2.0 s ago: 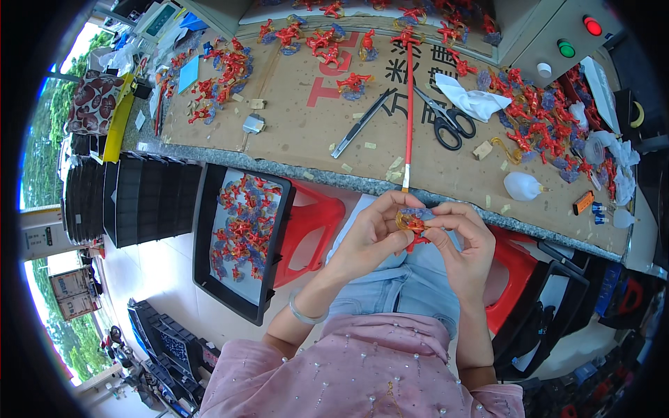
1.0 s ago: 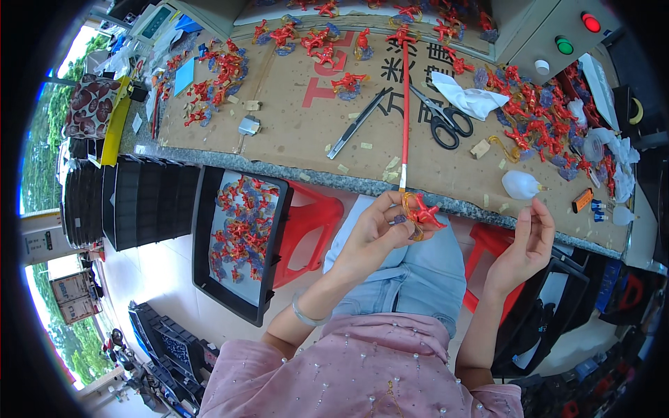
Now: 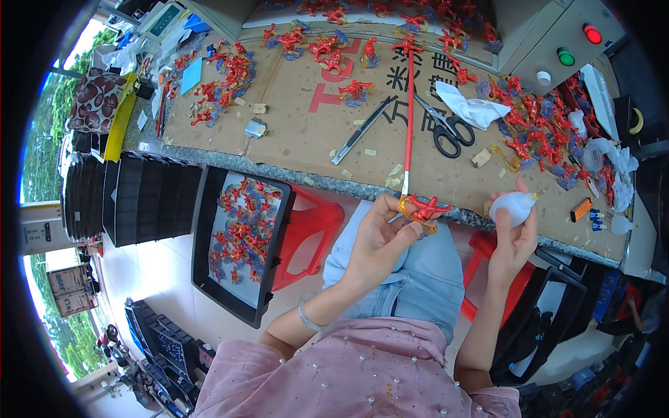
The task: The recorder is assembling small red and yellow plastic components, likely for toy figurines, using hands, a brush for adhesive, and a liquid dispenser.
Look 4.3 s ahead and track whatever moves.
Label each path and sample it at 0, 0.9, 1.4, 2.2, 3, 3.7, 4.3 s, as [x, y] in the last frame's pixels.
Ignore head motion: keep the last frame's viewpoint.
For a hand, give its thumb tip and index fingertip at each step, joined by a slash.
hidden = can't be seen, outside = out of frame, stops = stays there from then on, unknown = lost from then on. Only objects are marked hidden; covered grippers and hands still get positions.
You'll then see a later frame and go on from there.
red and yellow plastic figurine: [424, 211] [425, 216] [426, 216] [426, 217] [426, 217] [423, 216] [432, 224]
white glue squeeze bottle: [512, 208] [482, 249] [490, 261] [480, 266] [478, 269] [489, 269] [523, 197]
left hand: [416, 225]/[414, 211] [415, 230]/[412, 218] [418, 230]/[412, 217] [418, 232]/[410, 219] [421, 232]/[405, 212] [415, 228]/[405, 211] [425, 237]/[422, 218]
right hand: [499, 209]/[518, 183] [482, 256]/[483, 237] [473, 266]/[495, 244] [454, 267]/[485, 247] [452, 269]/[483, 250] [471, 276]/[494, 248] [515, 196]/[523, 183]

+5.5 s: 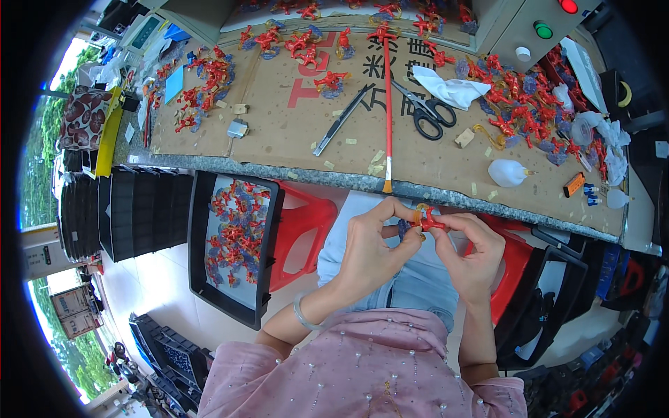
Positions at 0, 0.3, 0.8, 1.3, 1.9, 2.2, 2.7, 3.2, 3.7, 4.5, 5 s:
red and yellow plastic figurine: [423, 220] [426, 209] [431, 211] [429, 212] [431, 220] [435, 232] [468, 162] [458, 112] [458, 120] [467, 124] [472, 123]
left hand: [416, 230]/[416, 220] [420, 218]/[420, 208] [429, 219]/[424, 196] [426, 219]/[412, 195] [428, 227]/[415, 197] [431, 240]/[425, 211] [460, 183]/[454, 141] [456, 126]/[440, 83] [454, 134]/[439, 92] [466, 137]/[455, 94] [466, 138]/[455, 94]
right hand: [437, 233]/[440, 218] [442, 221]/[446, 205] [450, 222]/[455, 206] [445, 222]/[450, 210] [444, 232]/[452, 220] [451, 243]/[464, 231] [484, 182]/[502, 158] [474, 132]/[492, 96] [471, 145]/[484, 110] [476, 150]/[489, 120] [481, 152]/[494, 114]

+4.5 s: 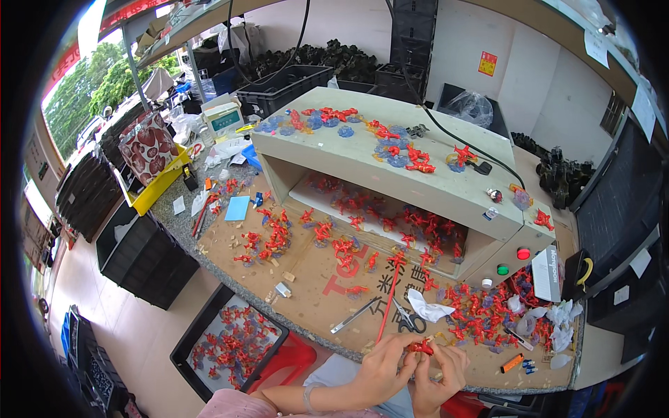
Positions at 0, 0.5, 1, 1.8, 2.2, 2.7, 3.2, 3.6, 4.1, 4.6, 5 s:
red and yellow plastic figurine: [420, 347] [422, 348] [421, 349] [423, 348] [423, 348] [416, 341] [407, 344] [408, 341] [405, 340] stops
left hand: [417, 353]/[417, 336] [416, 354]/[417, 337] [416, 354]/[416, 337] [418, 354]/[417, 338] [418, 355]/[418, 338] [410, 348]/[413, 329] [399, 349]/[401, 328] [400, 346]/[401, 326] [397, 344]/[399, 325] stops
right hand: [424, 357]/[433, 345] [425, 359]/[435, 344] [424, 359]/[435, 345] [425, 359]/[435, 345] [424, 358]/[435, 346] [421, 351]/[432, 339] [414, 355]/[424, 343] [413, 351]/[421, 340] [411, 349]/[418, 340] [413, 345]/[415, 336] [412, 343]/[408, 340]

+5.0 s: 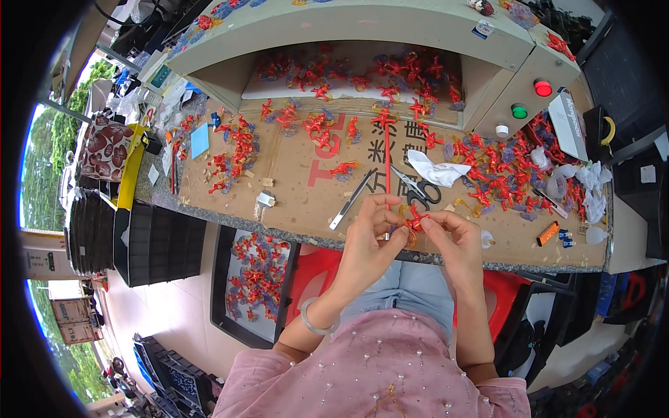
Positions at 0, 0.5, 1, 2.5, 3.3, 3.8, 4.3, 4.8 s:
white glue squeeze bottle: [486, 238] [486, 238] [486, 238] [477, 264] stops
left hand: [404, 231]/[396, 202] [409, 230]/[409, 197] [414, 227]/[421, 202] [418, 237]/[420, 203] [417, 242]/[425, 212] stops
right hand: [425, 222]/[420, 219] [441, 216]/[437, 204] [493, 253]/[524, 235] [453, 272]/[475, 252] stops

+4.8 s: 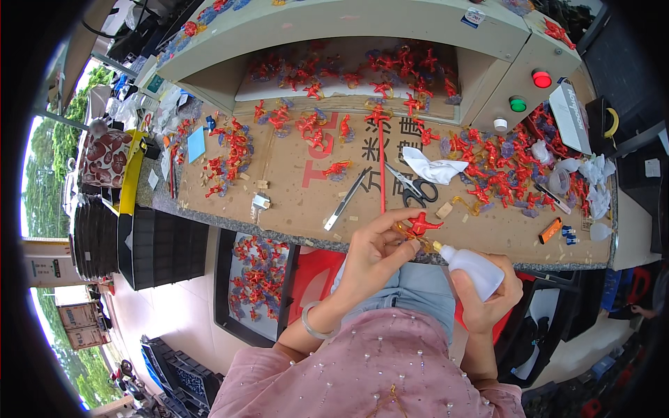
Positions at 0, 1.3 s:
red and yellow plastic figurine: [418, 230] [435, 245]
white glue squeeze bottle: [475, 271] [486, 230]
left hand: [414, 243]/[420, 210] [423, 253]/[430, 232]
right hand: [452, 274]/[473, 256] [451, 265]/[459, 235]

